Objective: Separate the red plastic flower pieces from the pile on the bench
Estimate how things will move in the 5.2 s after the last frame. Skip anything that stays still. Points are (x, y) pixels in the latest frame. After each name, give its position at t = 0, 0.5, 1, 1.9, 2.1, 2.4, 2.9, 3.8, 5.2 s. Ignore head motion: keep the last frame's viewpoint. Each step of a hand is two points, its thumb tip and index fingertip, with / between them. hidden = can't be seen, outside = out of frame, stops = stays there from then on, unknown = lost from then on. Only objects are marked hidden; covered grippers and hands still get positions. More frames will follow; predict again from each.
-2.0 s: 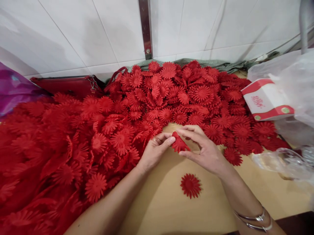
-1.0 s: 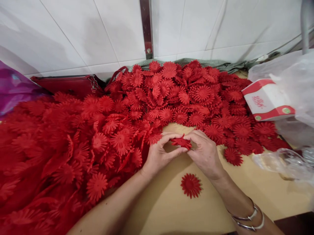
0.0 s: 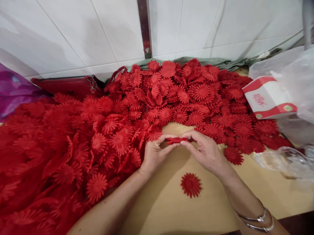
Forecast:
stack of red plastic flower pieces: (177, 140) (183, 136) (181, 136) (179, 140) (179, 141) (178, 140) (184, 140) (183, 137) (180, 138)
left hand: (181, 144)/(178, 140) (180, 143)/(179, 132) (180, 141)/(179, 133) (177, 140)/(175, 140) (179, 141)/(175, 142) (179, 140)/(175, 142) (182, 148)/(183, 133) (181, 144)/(182, 130) (180, 142)/(180, 139)
right hand: (183, 141)/(181, 141) (191, 130)/(191, 145) (179, 145)/(179, 127) (176, 153)/(179, 129) (177, 146)/(179, 137) (178, 143)/(181, 145) (184, 137)/(181, 144) (182, 142)/(181, 134) (184, 140)/(177, 135)

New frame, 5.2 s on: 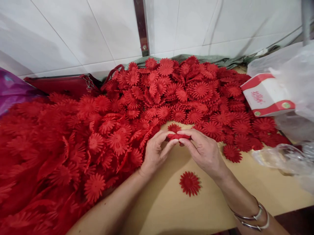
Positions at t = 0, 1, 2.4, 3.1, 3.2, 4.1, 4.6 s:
left hand: (178, 140)/(178, 138) (180, 141)/(178, 140) (179, 139)/(177, 138) (180, 142)/(179, 137) (183, 145)/(178, 136) (174, 134)/(171, 131) (170, 134)/(179, 135)
right hand: (182, 139)/(176, 134) (183, 135)/(180, 134) (183, 136)/(179, 134) (185, 133)/(182, 137) (184, 134)/(180, 136) (194, 126)/(190, 133) (182, 135)/(179, 135)

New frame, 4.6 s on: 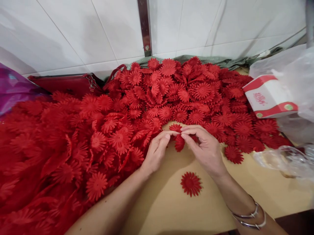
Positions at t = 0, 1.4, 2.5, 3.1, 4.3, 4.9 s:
stack of red plastic flower pieces: (177, 134) (180, 134) (178, 132) (178, 133) (172, 131) (172, 128)
red plastic flower piece: hidden hidden hidden hidden (195, 129) (176, 151)
left hand: (171, 134)/(181, 135) (181, 140)/(180, 137) (180, 138)/(178, 136) (183, 138)/(177, 141) (173, 132)/(168, 135) (172, 135)/(175, 137)
right hand: (184, 135)/(181, 135) (183, 135)/(187, 130) (183, 136)/(183, 128) (187, 132)/(192, 134) (198, 128)/(195, 130) (190, 133)/(193, 133)

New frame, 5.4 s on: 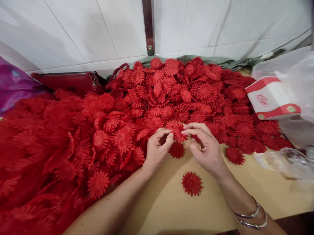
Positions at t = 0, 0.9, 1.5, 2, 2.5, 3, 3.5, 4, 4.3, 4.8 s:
stack of red plastic flower pieces: (176, 131) (176, 130) (175, 130) (178, 132) (178, 131) (178, 131) (172, 127) (165, 124) (167, 124) (181, 131)
red plastic flower piece: hidden hidden hidden hidden hidden (204, 122) (200, 121) (182, 144) (169, 160) (169, 160)
left hand: (173, 134)/(176, 136) (181, 138)/(179, 137) (180, 135)/(173, 137) (183, 139)/(181, 137) (183, 139)/(179, 140) (181, 137)/(178, 139) (171, 131)/(169, 132) (165, 127)/(162, 128) (167, 128)/(164, 128) (187, 146)/(181, 135)
right hand: (191, 138)/(181, 133) (183, 137)/(181, 134) (181, 138)/(178, 131) (185, 135)/(183, 135) (185, 136)/(183, 138) (206, 125)/(206, 126) (220, 119)/(203, 122) (185, 137)/(183, 140) (185, 143)/(181, 142) (186, 135)/(189, 129)

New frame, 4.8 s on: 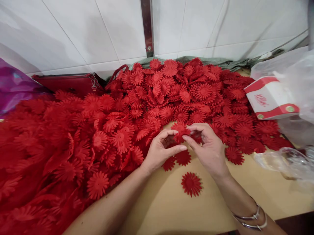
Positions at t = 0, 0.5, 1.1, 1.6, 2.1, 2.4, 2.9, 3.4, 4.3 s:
stack of red plastic flower pieces: (180, 131) (177, 131) (176, 132) (180, 134) (169, 127) (169, 127) (165, 126) (176, 131) (178, 132)
red plastic flower piece: hidden hidden hidden hidden (200, 123) (197, 124) (168, 145) hidden hidden
left hand: (186, 147)/(180, 135) (179, 136)/(178, 136) (180, 136)/(172, 140) (184, 141)/(182, 139) (170, 130)/(168, 130) (168, 130)/(168, 130) (164, 127)/(162, 128) (181, 138)/(175, 138) (183, 140)/(175, 141)
right hand: (185, 135)/(188, 129) (183, 137)/(180, 132) (181, 140)/(179, 136) (187, 136)/(187, 137) (204, 127)/(201, 124) (203, 124)/(199, 127) (180, 152)/(172, 145) (178, 142)/(184, 126) (193, 130)/(196, 132)

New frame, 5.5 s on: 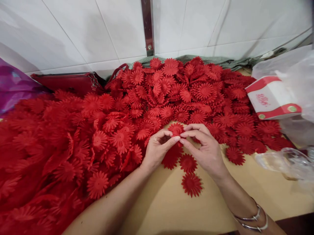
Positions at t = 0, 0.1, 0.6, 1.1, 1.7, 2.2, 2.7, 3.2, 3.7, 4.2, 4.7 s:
stack of red plastic flower pieces: (176, 131) (176, 131) (180, 131) (171, 126) (171, 128) (177, 131) (175, 128) (178, 131) (180, 133) (177, 133) (177, 133)
left hand: (182, 138)/(176, 139) (183, 139)/(176, 140) (184, 138)/(176, 141) (170, 130)/(166, 130) (168, 129)/(166, 131) (178, 137)/(179, 134) (176, 147)/(180, 136) (178, 138)/(168, 124) (183, 138)/(181, 133) (181, 137)/(174, 142) (182, 139)/(175, 141)
right hand: (182, 138)/(181, 137) (183, 138)/(181, 138) (193, 131)/(193, 133) (209, 122)/(201, 125) (191, 133)/(190, 130) (185, 137)/(186, 134) (186, 137)/(186, 135) (188, 135)/(189, 125) (186, 137)/(188, 134) (181, 139)/(180, 134) (181, 139)/(182, 137)

